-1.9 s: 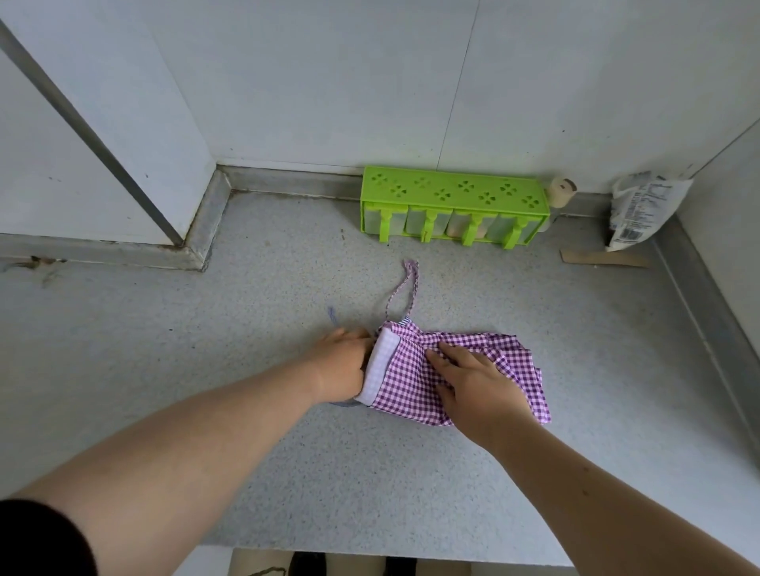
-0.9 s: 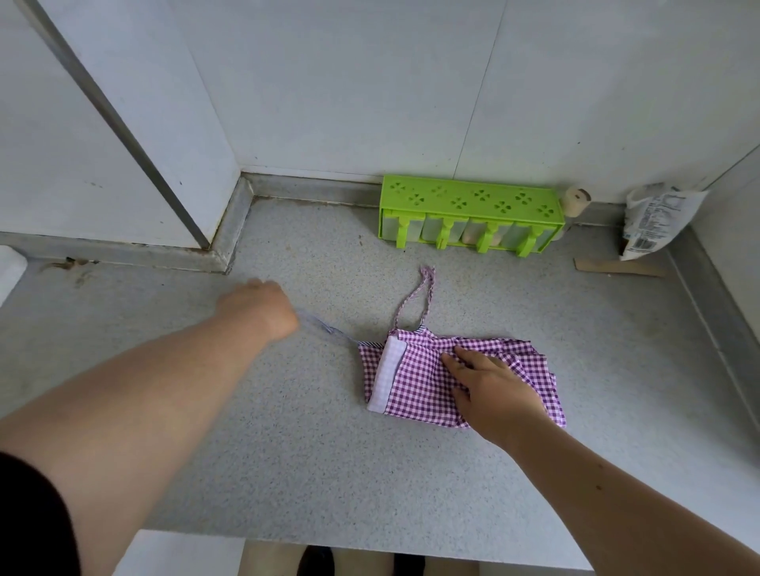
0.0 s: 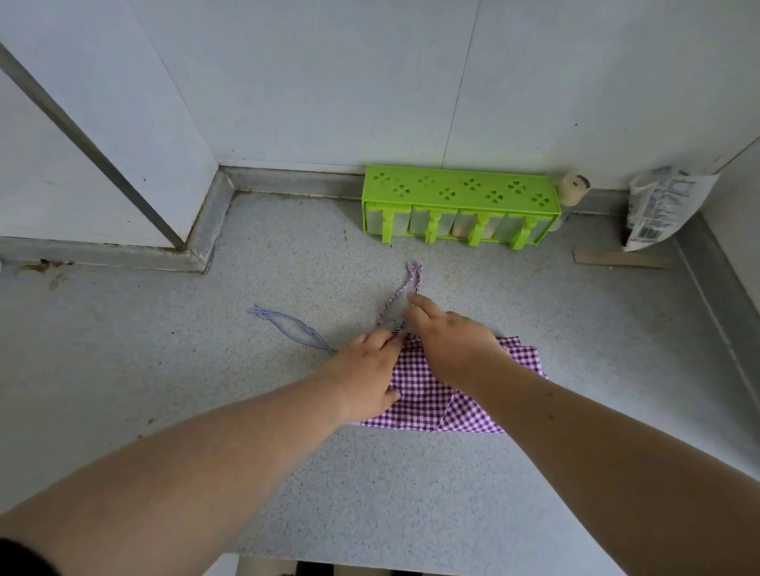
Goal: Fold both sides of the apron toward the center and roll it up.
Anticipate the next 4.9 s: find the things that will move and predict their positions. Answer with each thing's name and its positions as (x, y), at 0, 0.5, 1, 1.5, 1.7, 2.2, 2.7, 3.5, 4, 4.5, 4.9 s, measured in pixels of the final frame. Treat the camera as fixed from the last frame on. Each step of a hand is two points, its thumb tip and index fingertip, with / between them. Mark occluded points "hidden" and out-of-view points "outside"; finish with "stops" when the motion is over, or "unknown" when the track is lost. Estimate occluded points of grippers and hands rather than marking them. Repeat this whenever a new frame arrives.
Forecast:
purple checkered apron: (445, 390) (445, 388) (467, 381) (463, 389) (433, 395) (416, 413) (424, 431) (419, 445) (425, 445) (421, 444) (417, 446)
left hand: (402, 390)/(405, 328) (403, 387)/(404, 334) (393, 387)/(403, 339) (350, 362)/(352, 371) (328, 368)/(336, 398) (337, 330)/(365, 337) (400, 389)/(419, 373) (470, 401)/(439, 382) (469, 409)/(440, 372) (465, 414)/(446, 385) (451, 410)/(458, 405)
right hand: (429, 336)/(406, 309) (436, 322)/(428, 320) (414, 390)/(421, 349) (413, 386)/(418, 377) (404, 358)/(415, 371) (443, 341)/(434, 337) (462, 359)/(460, 380) (478, 392)/(479, 409) (495, 413)/(498, 434) (503, 399)/(499, 402) (487, 394)/(490, 398)

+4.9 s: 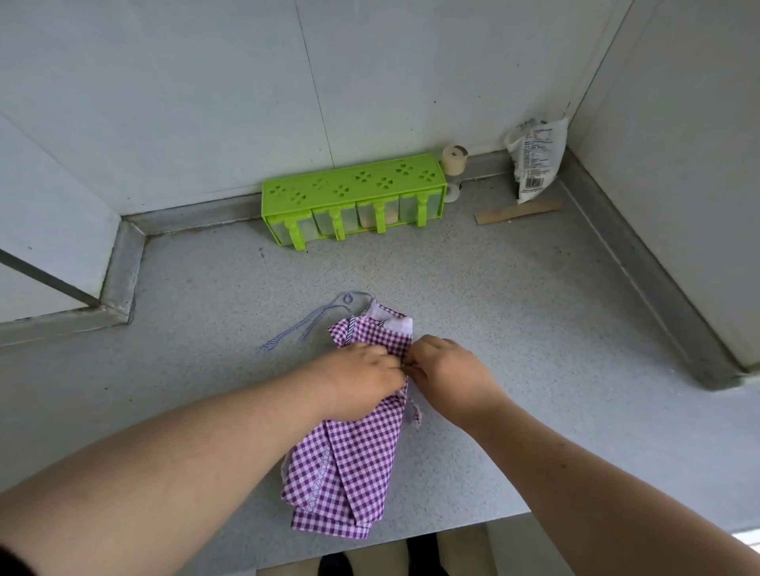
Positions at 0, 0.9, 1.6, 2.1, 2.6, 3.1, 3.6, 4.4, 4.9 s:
purple checkered apron: (356, 430) (365, 430) (356, 434) (356, 434) (353, 444) (356, 445) (355, 443) (357, 445) (350, 451)
left hand: (382, 388)/(391, 382) (399, 373)/(399, 365) (393, 367)/(385, 378) (384, 361)/(378, 367) (380, 364)/(366, 374) (380, 358)/(374, 367) (382, 368)/(374, 376) (368, 350)/(372, 350) (378, 360)/(381, 372)
right hand: (409, 364)/(415, 367) (402, 360)/(406, 367) (403, 368)/(398, 367) (393, 371)/(377, 368) (374, 380)/(386, 388) (368, 378)/(388, 381) (394, 385)/(406, 399) (401, 410)/(385, 410) (396, 400)/(385, 413)

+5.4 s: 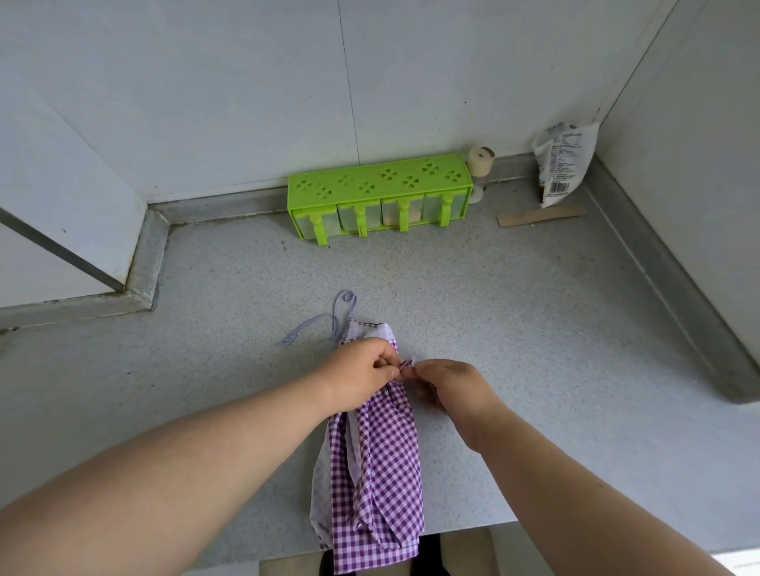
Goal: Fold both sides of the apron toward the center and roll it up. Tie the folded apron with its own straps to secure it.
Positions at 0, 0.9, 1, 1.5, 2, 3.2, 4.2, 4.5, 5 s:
purple checkered apron: (372, 447) (375, 446) (375, 446) (377, 446) (381, 443) (389, 450) (372, 453) (349, 431) (293, 441)
left hand: (395, 366)/(399, 364) (396, 376)/(392, 363) (395, 376)/(392, 360) (386, 363)/(399, 364) (395, 360)/(408, 359) (386, 353)/(384, 359) (345, 346)/(354, 353) (310, 320)/(311, 308) (235, 300)/(248, 285)
right hand: (417, 371)/(402, 376) (405, 364)/(397, 359) (406, 364)/(396, 360) (407, 378)/(397, 382) (405, 369)/(409, 372) (415, 396)/(421, 402) (381, 362)/(358, 352) (369, 340)/(357, 304) (292, 331)/(285, 299)

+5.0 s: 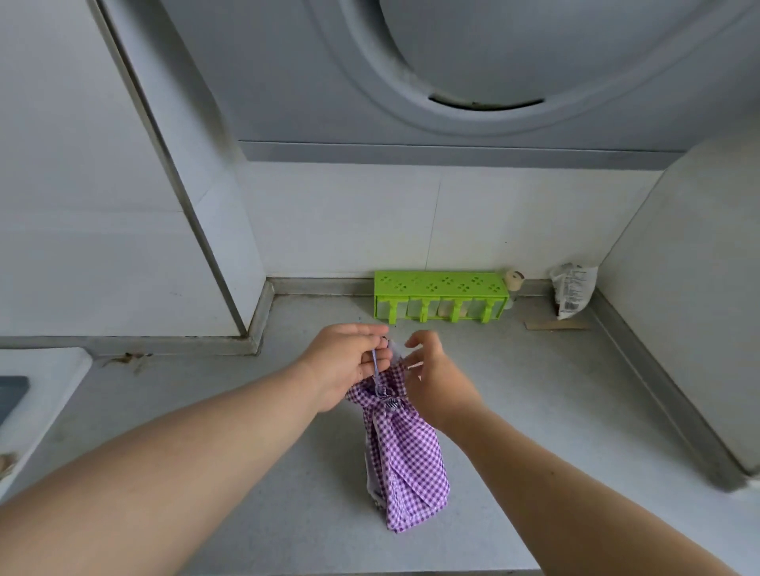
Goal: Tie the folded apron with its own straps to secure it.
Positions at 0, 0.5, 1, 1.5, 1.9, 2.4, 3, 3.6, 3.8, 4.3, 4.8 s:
purple checkered apron: (404, 445) (365, 463) (370, 437) (380, 452) (406, 490) (419, 516) (447, 474) (460, 449) (445, 447) (421, 446) (416, 436)
left hand: (375, 344)/(387, 336) (348, 349)/(355, 339) (320, 443)/(300, 412) (337, 357)/(364, 362) (372, 360)/(388, 382) (360, 416)/(377, 423) (427, 326)/(439, 317) (463, 286)/(469, 273) (452, 286)/(460, 275) (411, 289)/(419, 306) (418, 323)/(405, 331)
right hand: (407, 370)/(406, 348) (348, 386)/(353, 395) (354, 354)/(358, 374) (388, 343)/(387, 382) (419, 362)/(420, 399) (427, 379)/(423, 415) (476, 332)/(484, 356) (485, 315)/(474, 318) (447, 324)/(439, 329) (412, 309)/(393, 322) (411, 300)/(418, 326)

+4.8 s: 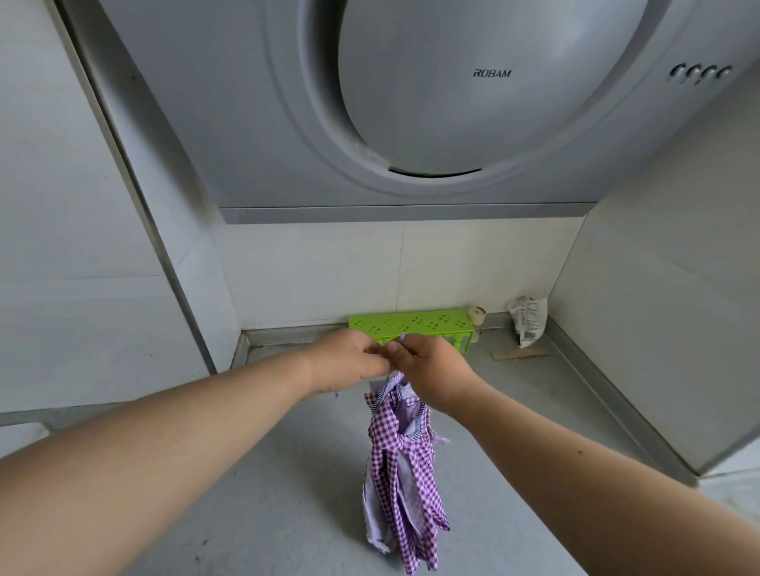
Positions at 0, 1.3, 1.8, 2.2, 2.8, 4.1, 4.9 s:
purple checkered apron: (404, 470) (406, 455) (402, 461) (392, 453) (391, 456) (394, 475) (394, 473)
left hand: (397, 363)/(385, 371) (388, 356)/(385, 370) (386, 360)/(388, 369) (379, 362)/(378, 361) (362, 351)/(387, 362) (373, 365)/(385, 369) (348, 383)/(355, 379)
right hand: (389, 342)/(396, 366) (397, 355)/(406, 340) (387, 366)/(400, 370) (415, 335)/(407, 358) (404, 354)/(399, 374) (377, 352)/(389, 355) (355, 373)/(360, 380)

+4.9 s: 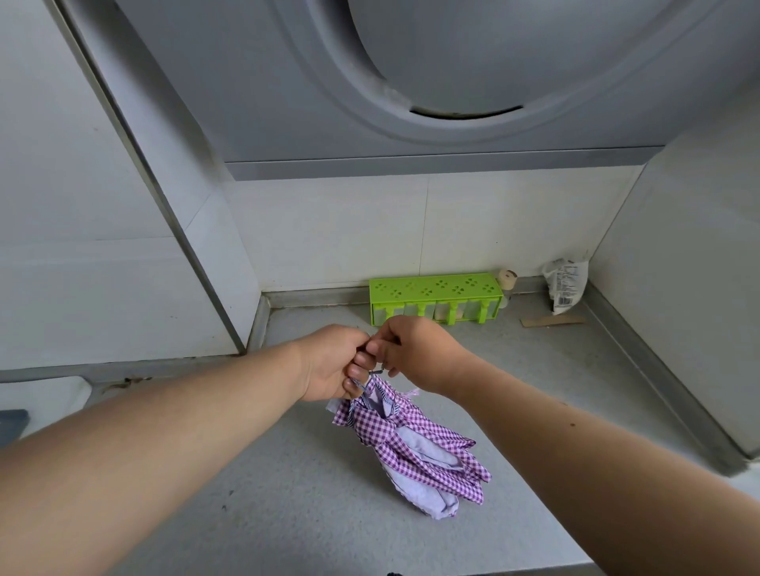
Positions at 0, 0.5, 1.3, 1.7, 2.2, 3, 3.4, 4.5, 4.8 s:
purple checkered apron: (411, 447) (402, 441) (397, 438) (396, 436) (390, 441) (388, 437) (385, 426) (356, 345) (312, 312)
left hand: (364, 352)/(370, 349) (355, 348)/(348, 349) (352, 339)/(348, 346) (344, 338)/(337, 352) (300, 316)/(297, 330) (360, 361)/(347, 363) (363, 336)/(360, 343) (337, 185)/(323, 207) (314, 90)/(288, 110)
right hand: (371, 342)/(376, 349) (359, 333)/(364, 339) (372, 336)/(366, 338) (348, 343)/(358, 345) (354, 364)/(357, 369) (354, 336)/(356, 344) (364, 312)/(369, 322) (336, 203)/(349, 226) (313, 135)/(329, 150)

